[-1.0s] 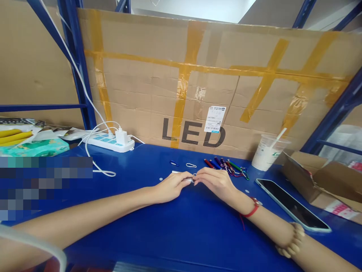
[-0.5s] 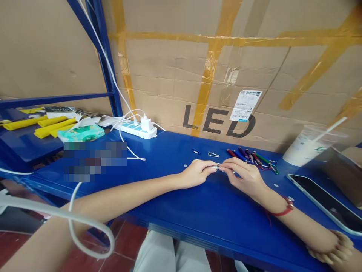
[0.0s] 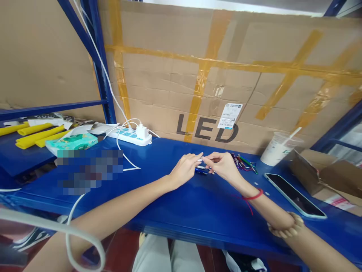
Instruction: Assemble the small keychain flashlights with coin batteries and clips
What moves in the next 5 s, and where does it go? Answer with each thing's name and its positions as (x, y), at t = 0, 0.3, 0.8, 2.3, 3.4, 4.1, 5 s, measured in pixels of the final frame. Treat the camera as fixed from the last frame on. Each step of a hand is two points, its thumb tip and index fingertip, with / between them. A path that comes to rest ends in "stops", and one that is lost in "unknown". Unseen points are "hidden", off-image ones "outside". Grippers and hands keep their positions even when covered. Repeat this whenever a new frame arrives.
silver keychain flashlight: (200, 159) (201, 158) (201, 158) (198, 166) (202, 162) (200, 166) (199, 168)
left hand: (198, 161)/(204, 154) (199, 161)/(205, 154) (202, 159)/(205, 159) (200, 166)/(204, 162) (200, 163)/(207, 155) (203, 166)/(205, 170) (206, 173)/(205, 169)

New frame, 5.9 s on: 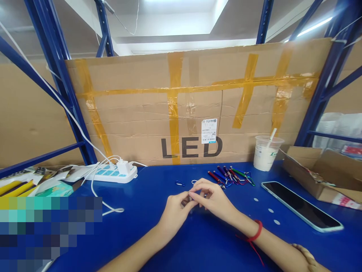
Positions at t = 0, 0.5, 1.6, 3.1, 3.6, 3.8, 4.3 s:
silver keychain flashlight: (187, 198) (189, 195) (192, 201) (192, 202) (193, 208) (192, 207) (190, 202)
left hand: (197, 199)/(198, 204) (193, 197)/(195, 206) (193, 203)/(198, 208) (197, 200)/(201, 213) (199, 208)/(203, 216) (196, 208)/(201, 217) (197, 203)/(202, 205)
right hand: (190, 193)/(189, 196) (191, 192)/(190, 195) (196, 195)/(196, 200) (197, 203)/(197, 200) (197, 210)/(201, 211) (197, 208)/(200, 209) (196, 203)/(197, 202)

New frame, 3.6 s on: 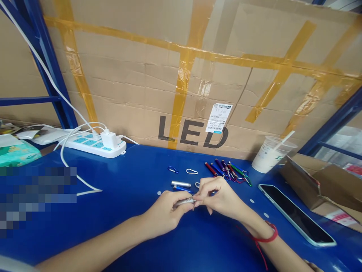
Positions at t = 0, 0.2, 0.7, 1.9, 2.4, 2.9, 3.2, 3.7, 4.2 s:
silver keychain flashlight: (186, 201) (185, 200) (183, 194) (177, 185) (174, 181) (174, 179) (177, 181) (175, 180) (183, 190)
silver carabiner clip: (198, 184) (198, 184) (198, 184) (200, 186) (199, 179) (187, 191) (185, 192) (188, 186) (190, 180)
left hand: (193, 202)/(195, 211) (189, 202)/(193, 211) (191, 197)/(196, 198) (185, 184)/(182, 192) (184, 180)/(179, 193) (186, 181)/(178, 186) (186, 183)/(180, 189) (185, 181)/(177, 187) (190, 192)/(190, 196)
right hand: (193, 206)/(196, 207) (192, 203)/(194, 205) (192, 197)/(192, 195) (200, 187)/(200, 185) (201, 179)/(198, 182) (190, 194)/(183, 189) (188, 197)/(182, 194) (191, 189)/(187, 192) (194, 187)/(187, 183)

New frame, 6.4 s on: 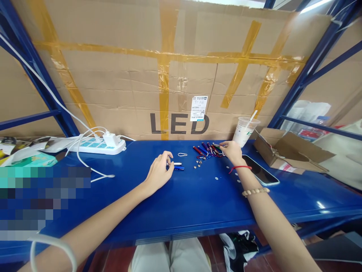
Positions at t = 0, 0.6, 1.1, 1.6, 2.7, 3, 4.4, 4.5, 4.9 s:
silver keychain flashlight: (222, 146) hidden hidden hidden hidden hidden (198, 140) (191, 145) (178, 165)
silver carabiner clip: (220, 157) (235, 164) (235, 164) (235, 164) (235, 164) (235, 164) hidden hidden hidden
left hand: (171, 162)/(173, 159) (169, 162)/(172, 160) (176, 168)/(178, 171) (177, 167)/(179, 172) (177, 169)/(180, 173) (177, 169)/(179, 173) (177, 166)/(180, 159) (178, 166)/(178, 154) (177, 167)/(179, 169)
right hand: (220, 147)/(219, 145) (194, 139)/(193, 148) (179, 154)/(187, 167) (220, 151)/(219, 148) (227, 149)/(225, 148) (230, 144)/(228, 142) (201, 143)/(198, 142) (196, 147)/(193, 146) (195, 149)/(192, 145)

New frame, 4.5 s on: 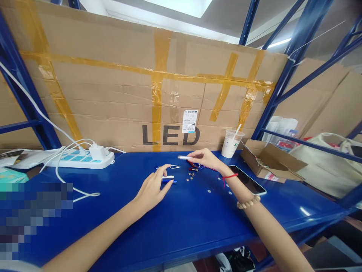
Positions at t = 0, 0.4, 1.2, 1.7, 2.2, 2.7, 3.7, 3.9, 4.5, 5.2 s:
silver keychain flashlight: (184, 157) (170, 179) (162, 172) (157, 167) (153, 168) (132, 152) (153, 166) (149, 164) (148, 163) (146, 162)
silver carabiner clip: hidden hidden (219, 168) (199, 160) (163, 170) (175, 154) (163, 176) (161, 173) (160, 170) (158, 169)
left hand: (170, 180)/(171, 167) (170, 181)/(172, 183) (168, 171)/(166, 179) (167, 167)/(162, 172) (165, 166)/(159, 171) (147, 150)/(142, 156) (164, 167)/(156, 170) (161, 164)/(153, 168) (160, 162)/(152, 165) (160, 162)/(151, 164)
right hand: (189, 159)/(186, 158) (188, 161)/(185, 158) (222, 176)/(217, 172) (196, 162)/(195, 160) (162, 171)/(157, 161) (177, 152)/(175, 151) (162, 171)/(162, 169) (163, 170)/(160, 167) (163, 171)/(158, 168) (161, 172)/(156, 166)

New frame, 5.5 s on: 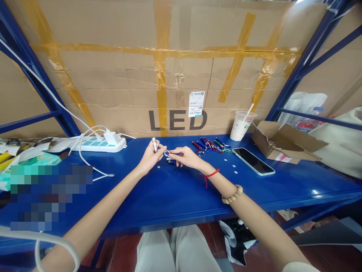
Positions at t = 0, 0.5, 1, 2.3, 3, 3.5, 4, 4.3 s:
silver keychain flashlight: (154, 144) (157, 146) (161, 149) (159, 147) (160, 149) stops
left hand: (168, 145)/(158, 147) (168, 147)/(162, 149) (169, 151)/(164, 152) (168, 148)/(164, 149) (169, 150)/(164, 151) (169, 152)/(164, 150) (168, 151)/(165, 149) (168, 153)/(165, 153)
right hand: (168, 155)/(164, 154) (170, 151)/(168, 154) (170, 160)/(170, 160) (172, 153)/(171, 157) (170, 152)/(169, 154) (170, 151)/(167, 151) stops

